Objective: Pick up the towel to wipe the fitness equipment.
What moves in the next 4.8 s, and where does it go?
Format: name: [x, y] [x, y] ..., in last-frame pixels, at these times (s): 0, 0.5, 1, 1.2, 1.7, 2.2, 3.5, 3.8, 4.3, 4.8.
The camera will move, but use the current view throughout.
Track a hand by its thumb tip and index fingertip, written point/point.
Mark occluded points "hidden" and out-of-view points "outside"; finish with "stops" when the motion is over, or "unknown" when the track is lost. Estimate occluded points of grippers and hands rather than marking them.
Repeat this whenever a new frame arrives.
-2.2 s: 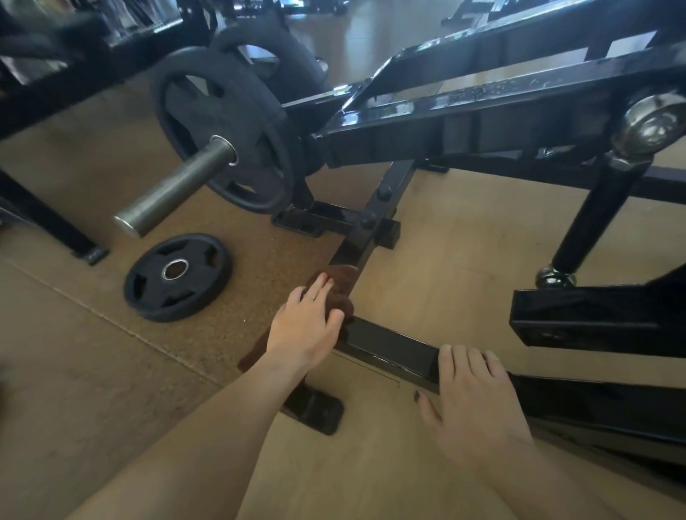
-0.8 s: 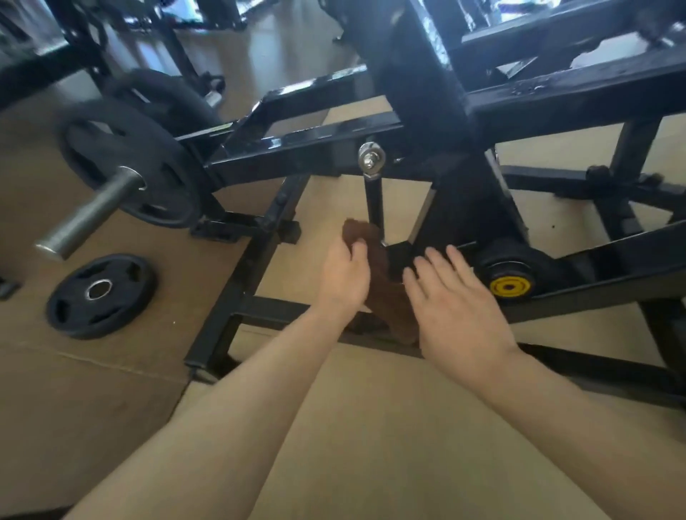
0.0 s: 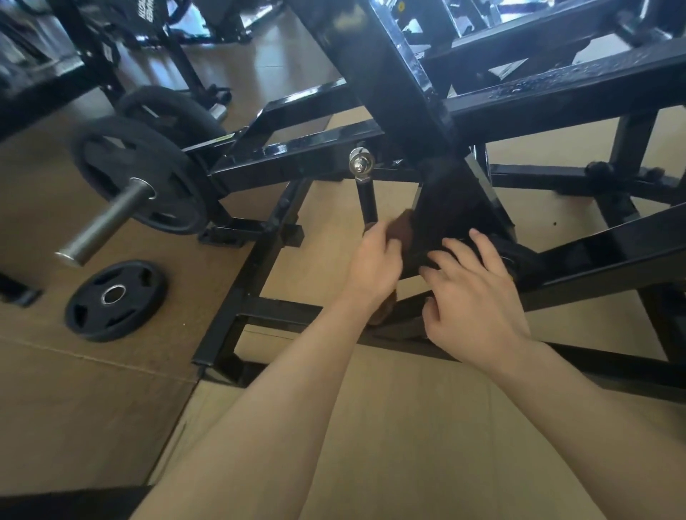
brown towel: [394, 257] [406, 256] [415, 233] [415, 245] [413, 253] [409, 229] [509, 150] [481, 180] [424, 144] [364, 72]
left hand: [391, 240]/[397, 225] [392, 215]/[403, 205] [395, 187]/[404, 178] [404, 205]/[412, 197] [402, 233]/[406, 231] [410, 189]/[408, 189] [500, 155]/[512, 114] [519, 160]/[506, 101] [370, 55]/[377, 25] outside
right hand: [433, 301]/[433, 279] [433, 300]/[433, 281] [453, 281]/[448, 239] [456, 281]/[445, 245] [453, 286]/[442, 247] [459, 283]/[444, 253] [548, 131]/[509, 104] [529, 114]/[500, 110] [448, 112]/[442, 110] outside

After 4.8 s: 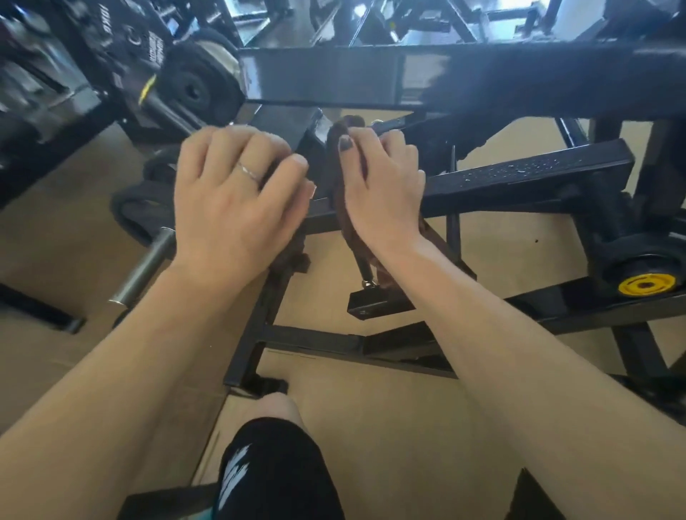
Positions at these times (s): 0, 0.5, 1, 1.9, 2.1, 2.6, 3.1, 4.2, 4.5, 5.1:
brown towel: [345, 198] [418, 272] [409, 259] [351, 192] [386, 231] [387, 228] [383, 251] hidden hidden outside
left hand: [285, 161]/[279, 164] [271, 170]/[287, 174] [274, 171]/[287, 177] [277, 172]/[289, 177] [277, 172]/[289, 177] [276, 172]/[289, 176] [298, 218]/[298, 191] unknown
right hand: [352, 143]/[349, 139] [434, 209]/[425, 211] [423, 196]/[413, 197] [360, 144]/[353, 150] [402, 164]/[391, 178] [397, 162]/[389, 177] [404, 196]/[401, 222] unknown

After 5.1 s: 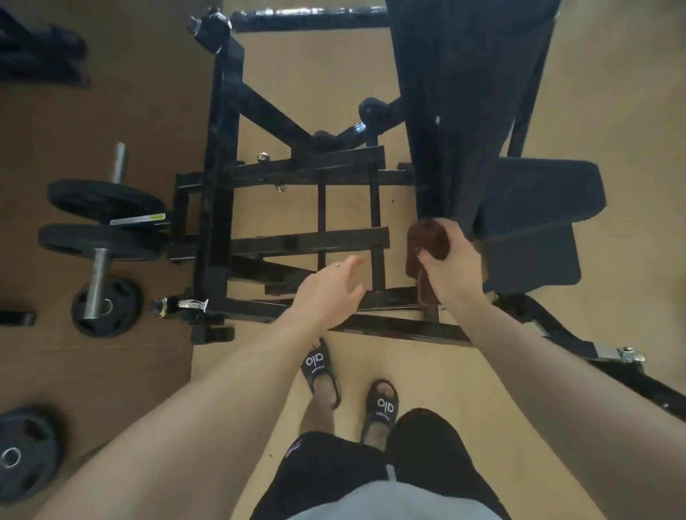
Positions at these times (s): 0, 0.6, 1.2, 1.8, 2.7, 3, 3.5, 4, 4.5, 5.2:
brown towel: [427, 255] [413, 245] [402, 211] [420, 240] [416, 237] [425, 279] [414, 237] [428, 268] [428, 276] [410, 243]
left hand: [364, 277]/[363, 250] [354, 279]/[346, 269] [349, 288]/[343, 292] [348, 289]/[344, 293] stops
right hand: [421, 249]/[434, 219] [410, 265]/[407, 245] [411, 222]/[404, 203] [423, 253]/[404, 219] [420, 238]/[419, 205] [425, 284]/[425, 249] [411, 244]/[412, 210] [418, 259]/[406, 239] [413, 263]/[400, 245] [408, 236]/[402, 217]

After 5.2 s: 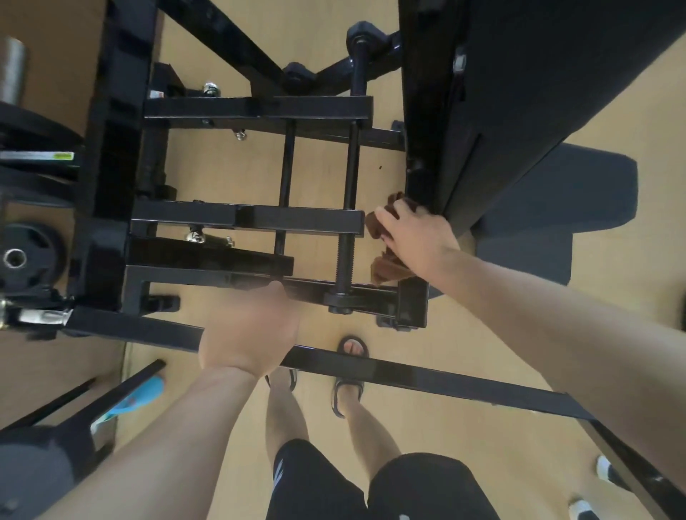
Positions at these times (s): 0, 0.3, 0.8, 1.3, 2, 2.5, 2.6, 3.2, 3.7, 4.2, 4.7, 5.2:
brown towel: [388, 241] [394, 321] [299, 274] [76, 214] [79, 156] [96, 170] [83, 179] [106, 161] [89, 203] [65, 208] [84, 230] [93, 221]
left hand: [288, 310]/[283, 315] [290, 313]/[284, 318] [197, 257]/[193, 246] [54, 252]/[64, 263] [63, 257]/[68, 258] [47, 255]/[55, 255] [47, 256]/[50, 254] [40, 264]/[41, 255] outside/[35, 249] [54, 265]/[33, 257] outside/[31, 252] outside/[35, 257]
right hand: [387, 232]/[382, 204] [379, 310]/[365, 286] [294, 242]/[300, 216] [76, 179]/[104, 155] [69, 158]/[70, 130] [82, 148]/[82, 124] [76, 172]/[73, 153] [89, 138]/[91, 120] [86, 267]/[59, 240] [42, 227]/[48, 205] [71, 231]/[67, 194] [73, 219]/[90, 172]

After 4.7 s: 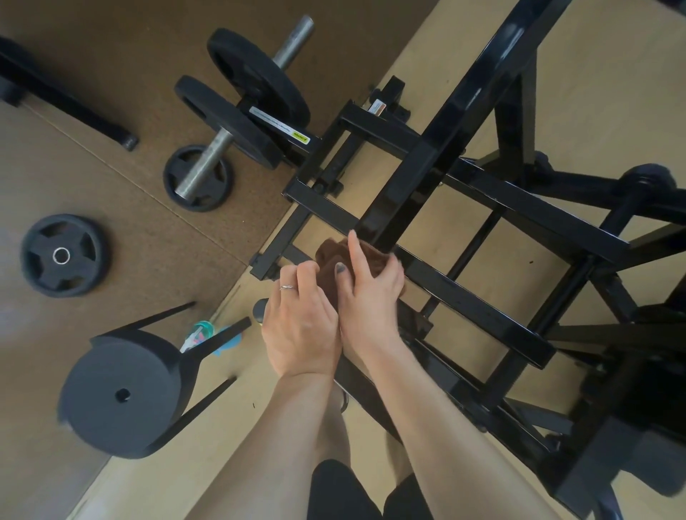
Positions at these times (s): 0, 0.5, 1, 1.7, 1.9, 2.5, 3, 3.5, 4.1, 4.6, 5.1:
brown towel: [349, 266] [358, 260] [399, 183] [433, 149] [421, 167] [483, 85] [514, 64] [512, 69] [528, 38] [520, 63] [516, 115]
left hand: [316, 269]/[313, 273] [317, 270]/[313, 277] [322, 279]/[319, 284] [337, 272]/[318, 264] [369, 168]/[347, 156] [434, 120]/[426, 137] [433, 120]/[431, 138] [433, 121]/[427, 137] [429, 123]/[426, 139] [457, 103]/[434, 97] [536, 34]/[497, 32]
right hand: [341, 263]/[353, 228] [344, 251]/[379, 218] [391, 179]/[435, 148] [423, 138]/[465, 106] [406, 157]/[452, 123] [471, 78]/[516, 46] [505, 29]/[552, 3] [501, 38]/[547, 13] [529, 3]/outside [549, 47]/[556, 44] [547, 100]/[544, 102]

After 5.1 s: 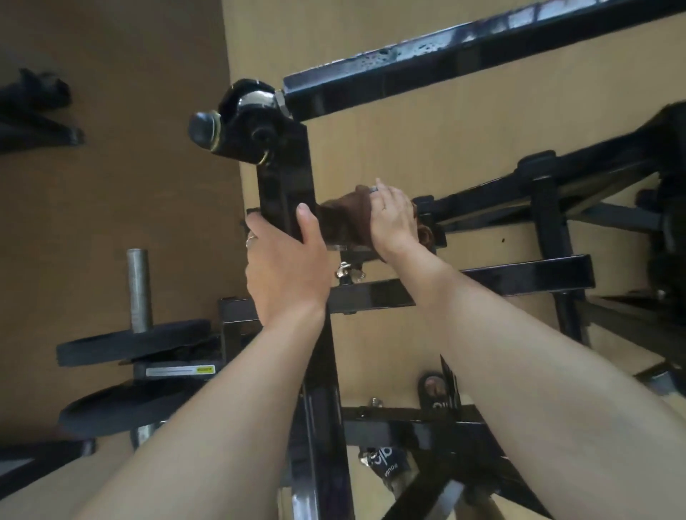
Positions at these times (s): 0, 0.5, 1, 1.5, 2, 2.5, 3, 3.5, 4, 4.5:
brown towel: [364, 218] [355, 215] [411, 227] [357, 217] [403, 225] [378, 214] [344, 276] [499, 266] [363, 294] [476, 267]
right hand: [377, 190]/[378, 180] [353, 184]/[348, 169] [420, 204]/[417, 211] [349, 189]/[340, 192] [420, 205]/[430, 211] [398, 212]/[397, 215] [354, 286]/[356, 265] [512, 268]/[518, 251] [361, 302]/[355, 271] [454, 287]/[465, 260]

